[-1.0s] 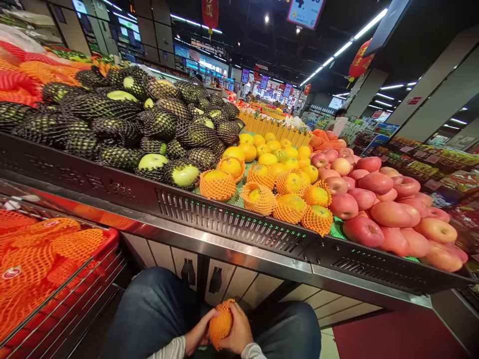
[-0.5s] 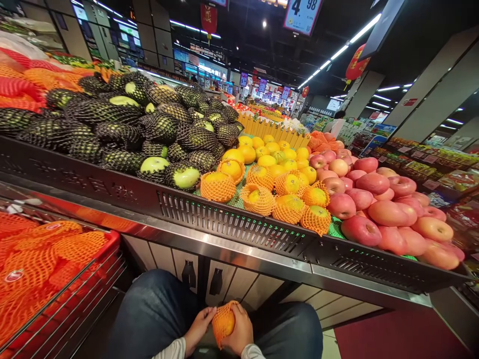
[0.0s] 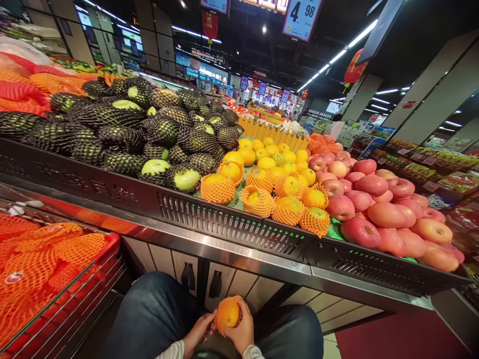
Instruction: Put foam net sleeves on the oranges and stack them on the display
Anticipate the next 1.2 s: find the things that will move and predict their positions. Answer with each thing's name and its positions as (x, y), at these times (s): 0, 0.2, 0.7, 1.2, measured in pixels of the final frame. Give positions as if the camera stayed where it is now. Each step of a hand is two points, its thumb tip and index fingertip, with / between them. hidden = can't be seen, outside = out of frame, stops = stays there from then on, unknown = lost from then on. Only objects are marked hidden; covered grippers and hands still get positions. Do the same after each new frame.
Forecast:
orange in orange foam net sleeve: (227, 315) (226, 315) (215, 318) (213, 312)
left hand: (219, 308)/(215, 321) (218, 304)/(218, 322) (215, 299)/(222, 312) (207, 297)/(217, 318)
right hand: (225, 329)/(234, 301) (226, 332)/(233, 302) (221, 332)/(223, 311) (229, 311)/(229, 307)

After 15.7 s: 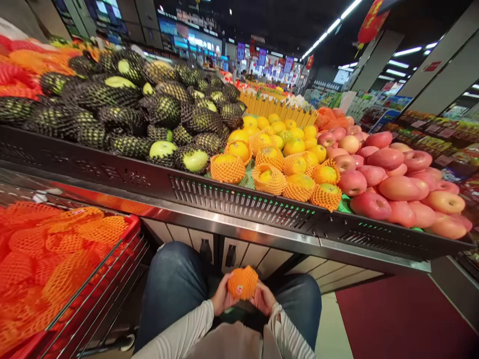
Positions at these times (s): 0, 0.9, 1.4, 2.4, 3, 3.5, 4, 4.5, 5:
orange in orange foam net sleeve: (242, 283) (240, 283) (236, 282) (240, 297) (241, 297) (245, 293) (238, 303) (241, 302) (245, 292)
right hand: (251, 285)/(248, 280) (247, 295)/(246, 288) unknown

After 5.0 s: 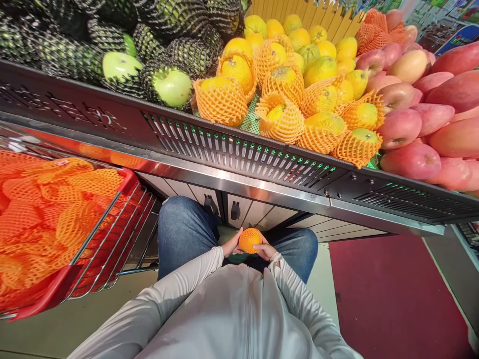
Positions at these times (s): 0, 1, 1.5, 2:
right hand: (252, 248)/(248, 232) (249, 247)/(248, 231) (254, 234)/(246, 235) (254, 230)/(245, 234)

